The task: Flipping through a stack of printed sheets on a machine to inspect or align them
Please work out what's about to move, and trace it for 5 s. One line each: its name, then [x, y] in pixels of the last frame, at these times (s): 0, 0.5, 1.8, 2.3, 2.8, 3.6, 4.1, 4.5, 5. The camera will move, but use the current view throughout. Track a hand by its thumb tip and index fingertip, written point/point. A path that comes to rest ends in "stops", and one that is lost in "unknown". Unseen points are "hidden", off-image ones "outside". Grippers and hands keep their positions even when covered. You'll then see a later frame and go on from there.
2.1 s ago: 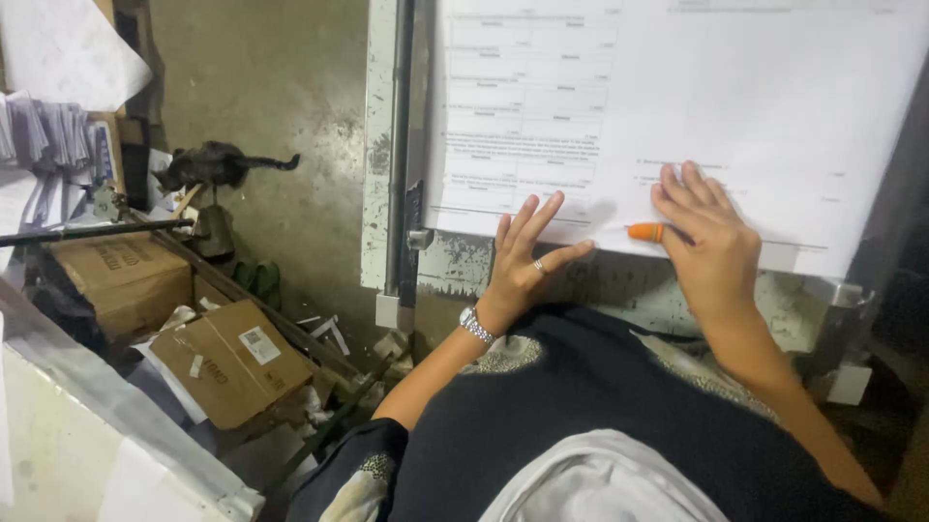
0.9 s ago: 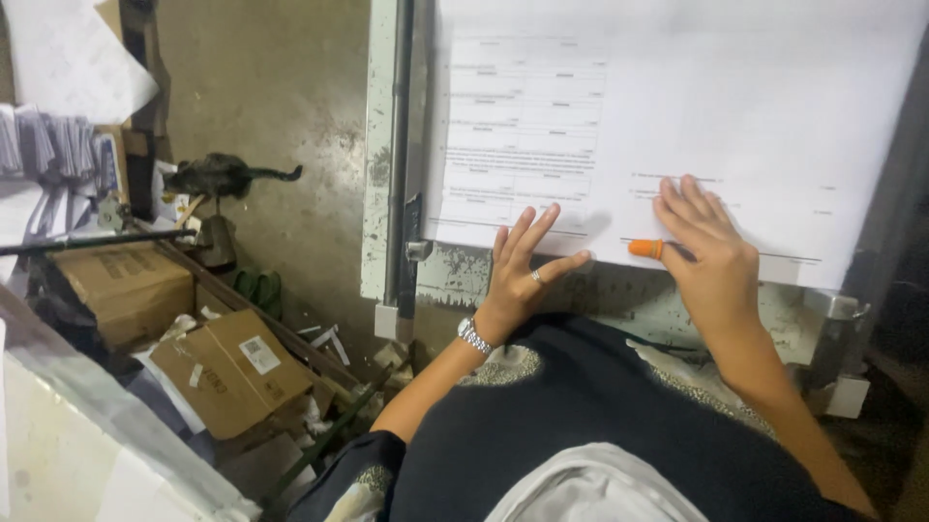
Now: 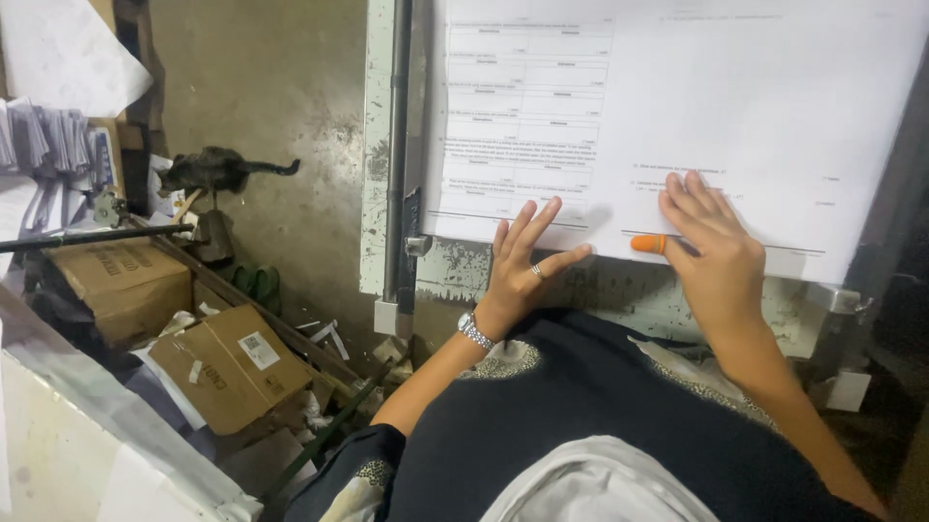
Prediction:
right hand: [650, 236]/[660, 194] [664, 233]/[659, 197] [669, 229]/[665, 196] [668, 214]/[666, 196] [666, 213]/[665, 193] [636, 220]/[648, 197] [641, 214]/[652, 189] [643, 219]/[649, 194] [637, 222]/[654, 192]

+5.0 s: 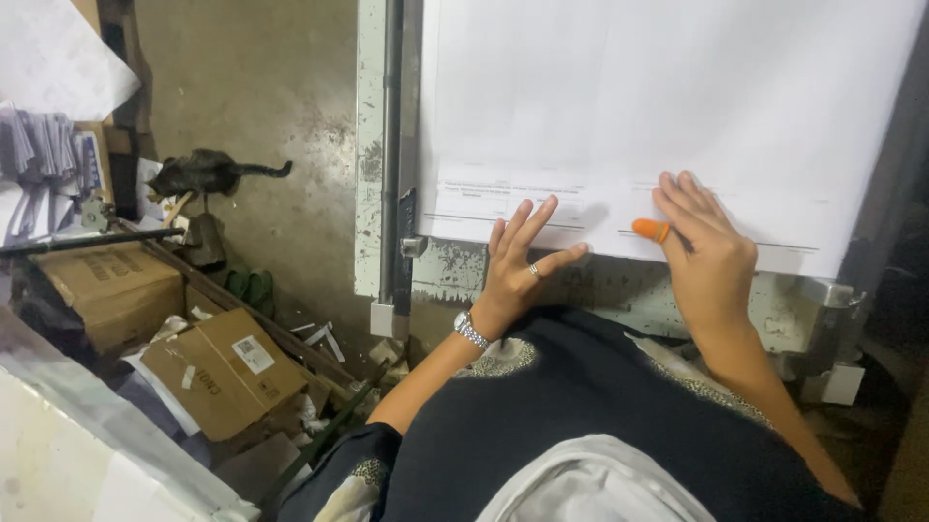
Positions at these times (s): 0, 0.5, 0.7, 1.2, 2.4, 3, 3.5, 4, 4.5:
left hand: [566, 256]/[587, 248] [570, 258]/[587, 248] [569, 255]/[588, 250] [567, 258]/[586, 249] [559, 250]/[585, 245] [556, 246]/[586, 245] [554, 245]/[585, 243] [555, 251]/[585, 246] [551, 243]/[586, 244]
right hand: [636, 221]/[653, 191] [642, 226]/[651, 194] [642, 213]/[649, 191] [631, 225]/[650, 189] [654, 217]/[647, 193] [652, 222]/[650, 192] [652, 214]/[651, 187] [640, 231]/[653, 190] [659, 230]/[652, 194]

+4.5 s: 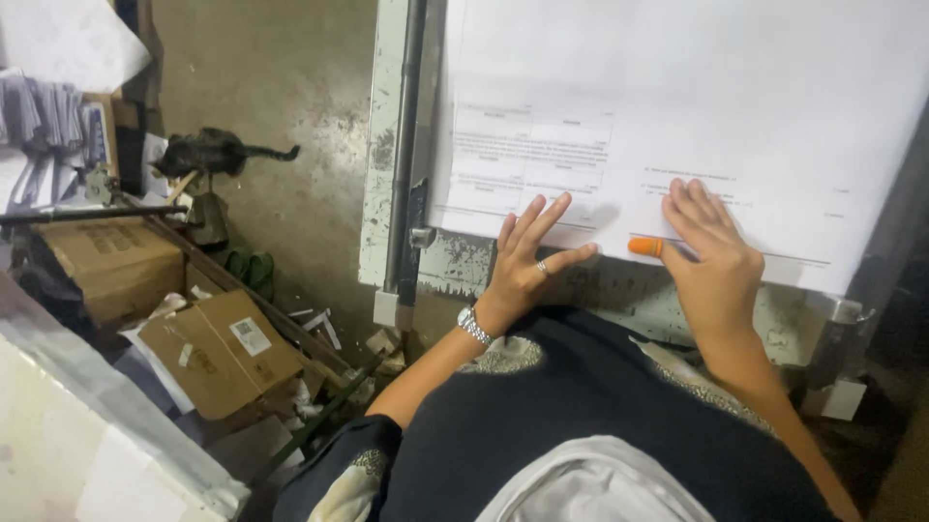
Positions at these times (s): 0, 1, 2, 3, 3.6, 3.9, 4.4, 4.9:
left hand: [559, 242]/[594, 245] [578, 261]/[597, 251] [579, 265]/[596, 251] [579, 260]/[596, 250] stops
right hand: [668, 235]/[664, 198] [653, 216]/[657, 197] [640, 235]/[658, 204] [646, 220]/[660, 196] [645, 228]/[656, 202] [647, 231]/[661, 199] [649, 220]/[658, 200] [658, 216]/[659, 197]

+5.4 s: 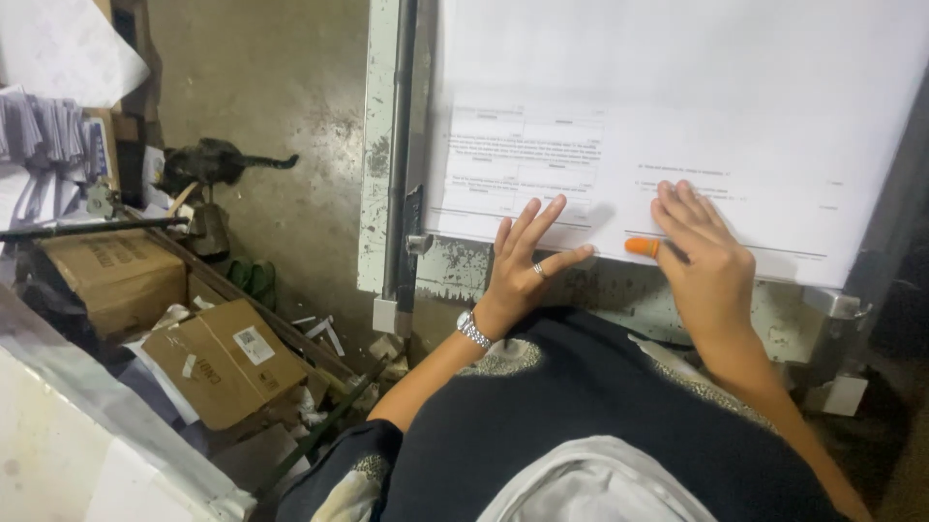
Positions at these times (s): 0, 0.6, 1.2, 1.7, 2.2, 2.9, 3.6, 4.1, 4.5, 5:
stack of printed paper sheets: [662, 129] [663, 128] [658, 127] [662, 129] [662, 129] [664, 125] [662, 123] [669, 117] [656, 132] [633, 144]
right hand: [634, 236]/[650, 203] [656, 210]/[653, 194] [628, 233]/[648, 192] [645, 225]/[650, 198] [656, 213]/[652, 198] [635, 226]/[651, 196] [634, 234]/[658, 186] [636, 224]/[653, 190] [695, 273]/[683, 206] [668, 282]/[651, 235]

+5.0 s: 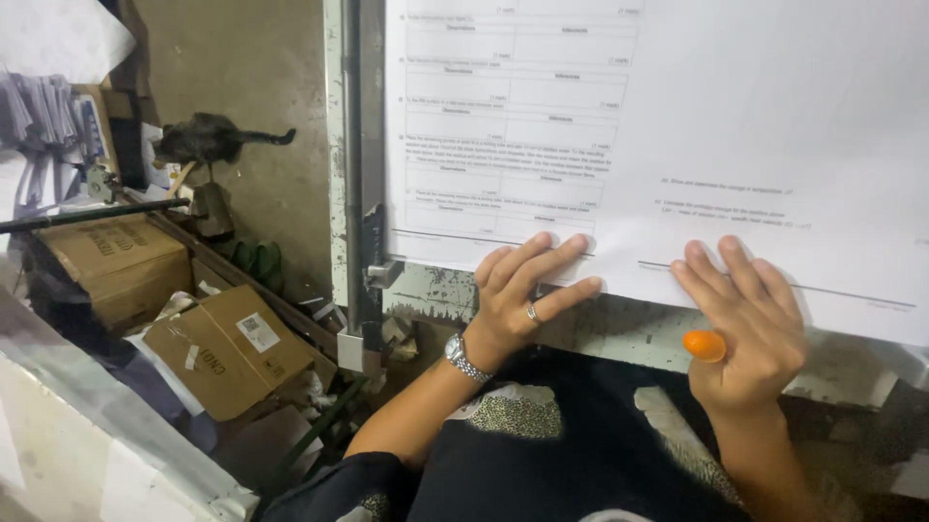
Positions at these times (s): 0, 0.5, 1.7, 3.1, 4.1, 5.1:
stack of printed paper sheets: [656, 149] [682, 154] [676, 39] [712, 24] [694, 31] [683, 46]
left hand: [574, 277]/[597, 278] [572, 291]/[596, 291] [568, 311]/[577, 324] [574, 287]/[589, 292] [570, 277]/[585, 290] [556, 295]/[582, 297]
right hand: [697, 349]/[676, 268] [662, 267]/[704, 211] [635, 280]/[640, 211] [639, 288]/[641, 207] [645, 259]/[626, 219] [643, 282]/[636, 209]

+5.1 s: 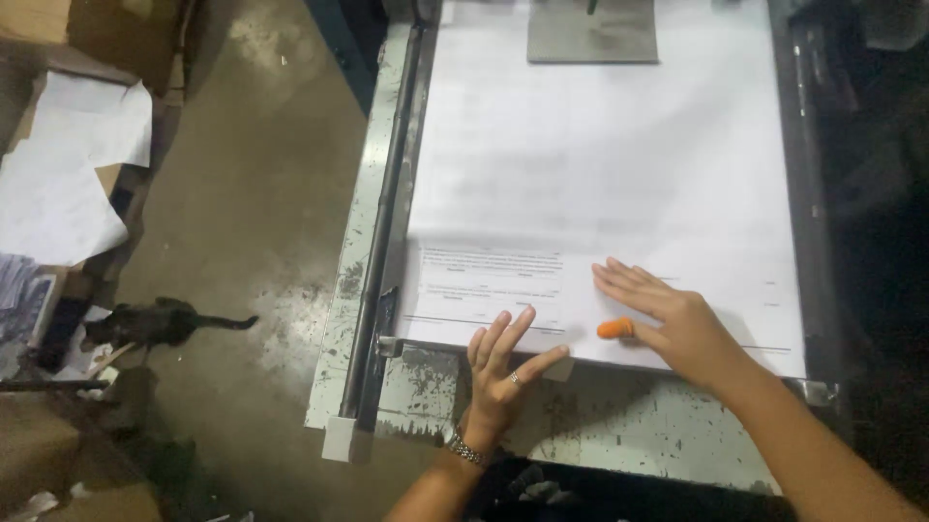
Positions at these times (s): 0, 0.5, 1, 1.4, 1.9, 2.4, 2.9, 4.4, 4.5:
right hand: [609, 330]/[593, 276] [603, 346]/[591, 290] [599, 342]/[592, 281] [596, 353]/[589, 280] [602, 351]/[584, 281] [603, 315]/[576, 277] [607, 317]/[587, 280] [603, 357]/[591, 278] [600, 353]/[589, 285]

